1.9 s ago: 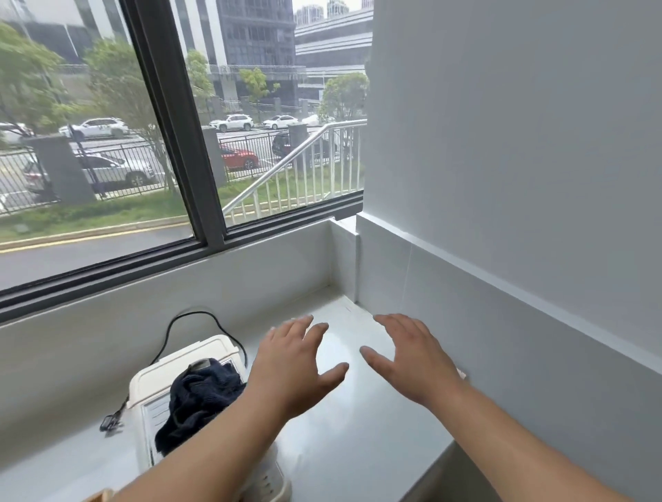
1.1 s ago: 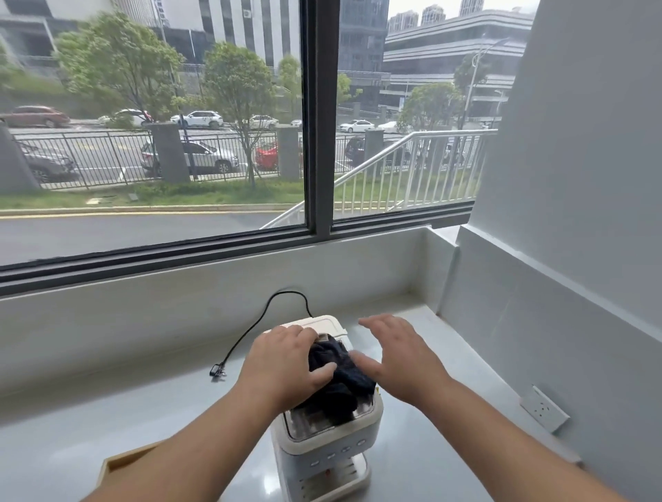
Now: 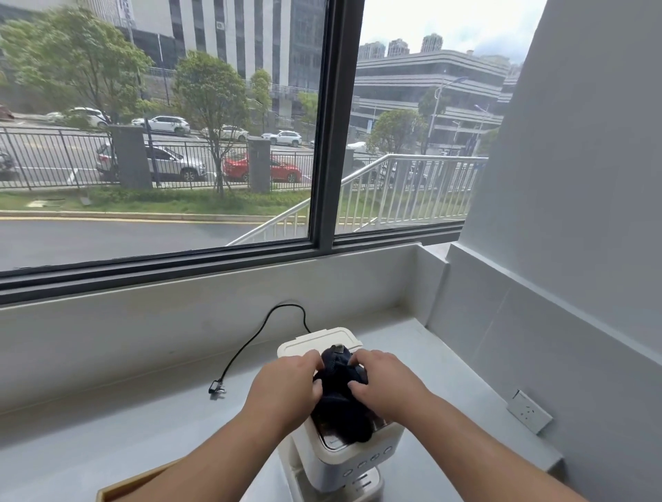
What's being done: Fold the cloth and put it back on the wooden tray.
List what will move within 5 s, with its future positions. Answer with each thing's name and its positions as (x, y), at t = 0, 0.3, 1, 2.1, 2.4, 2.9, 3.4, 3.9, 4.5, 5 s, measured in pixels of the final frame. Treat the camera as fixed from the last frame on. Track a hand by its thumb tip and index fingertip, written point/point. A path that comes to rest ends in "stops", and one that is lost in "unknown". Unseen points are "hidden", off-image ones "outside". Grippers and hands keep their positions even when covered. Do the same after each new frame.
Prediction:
dark navy cloth: (339, 393) (335, 387) (367, 343) (328, 340) (295, 370) (248, 385) (210, 382) (149, 393) (99, 359) (82, 361)
left hand: (317, 374)/(320, 364) (310, 364)/(321, 354) (328, 301)/(321, 304) (245, 323)/(234, 330) (200, 329)/(192, 351) (130, 330)/(149, 339) (96, 316)/(105, 318) (23, 351)/(46, 353) (49, 348)/(117, 372) (12, 373)/(36, 355)
right hand: (351, 382)/(350, 367) (357, 376)/(366, 370) (379, 318)/(391, 315) (347, 268)/(335, 293) (321, 280)/(309, 319) (288, 334)/(261, 320) (258, 298)/(237, 344) (191, 350)/(172, 334) (113, 302)/(93, 290) (146, 318)/(121, 309)

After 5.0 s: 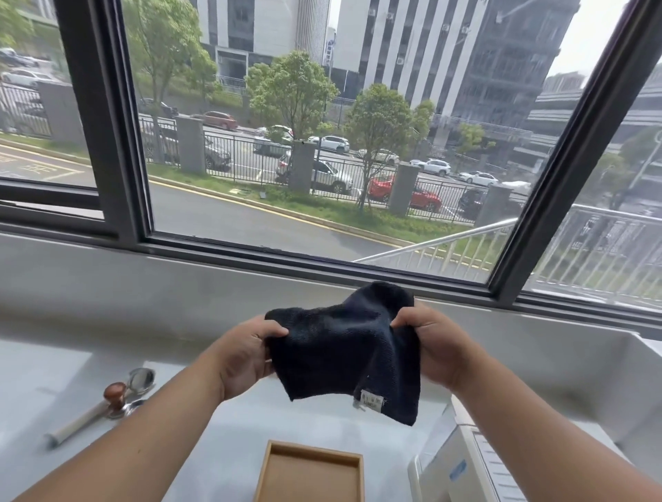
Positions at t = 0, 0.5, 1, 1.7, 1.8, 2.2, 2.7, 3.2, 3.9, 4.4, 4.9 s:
dark navy cloth: (348, 350) (330, 368) (328, 371) (346, 371) (350, 372) (345, 383) (342, 385) (342, 388) (342, 377) (346, 388) (344, 389)
left hand: (286, 334)/(299, 326) (279, 346)/(269, 307) (277, 348)/(274, 354) (279, 397)/(274, 396) (301, 400)/(290, 386) (341, 376)/(347, 374) (336, 333)/(350, 342) (334, 335)/(352, 343) (319, 370)/(305, 345) (318, 386)/(328, 369) (320, 367)/(315, 372)
right hand: (390, 330)/(362, 312) (390, 355)/(401, 332) (392, 351)/(386, 345) (360, 318)/(355, 320) (351, 319)/(343, 320) (348, 301)/(343, 305) (389, 345)/(358, 386) (352, 356)/(334, 349) (366, 379)/(373, 339) (378, 396)/(370, 384) (373, 374)/(360, 373)

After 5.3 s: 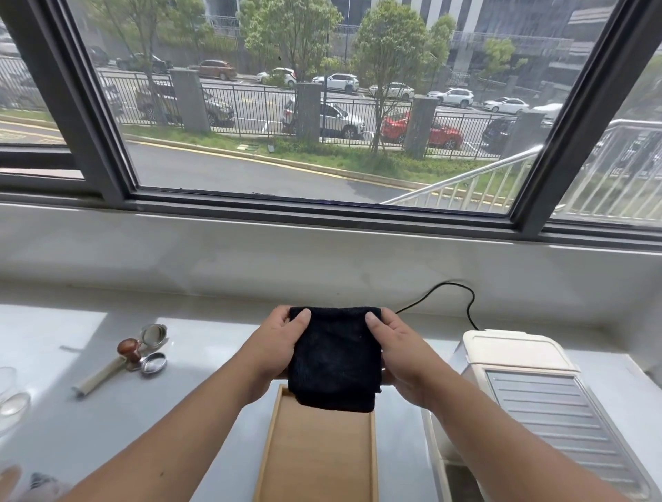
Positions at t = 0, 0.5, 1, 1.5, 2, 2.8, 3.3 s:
dark navy cloth: (334, 357) (337, 403) (329, 423) (324, 442) (322, 448) stops
left hand: (308, 310)/(312, 317) (316, 387)/(320, 385) (306, 400)/(307, 403) (300, 421)/(297, 403) (298, 428)/(291, 420) (299, 432)/(290, 426) (301, 433)/(289, 430)
right hand: (367, 314)/(353, 322) (356, 370)/(346, 373) (351, 413)/(347, 414) (350, 435)/(346, 429) (347, 439)/(345, 440) (348, 442)/(354, 446) (349, 444)/(356, 447)

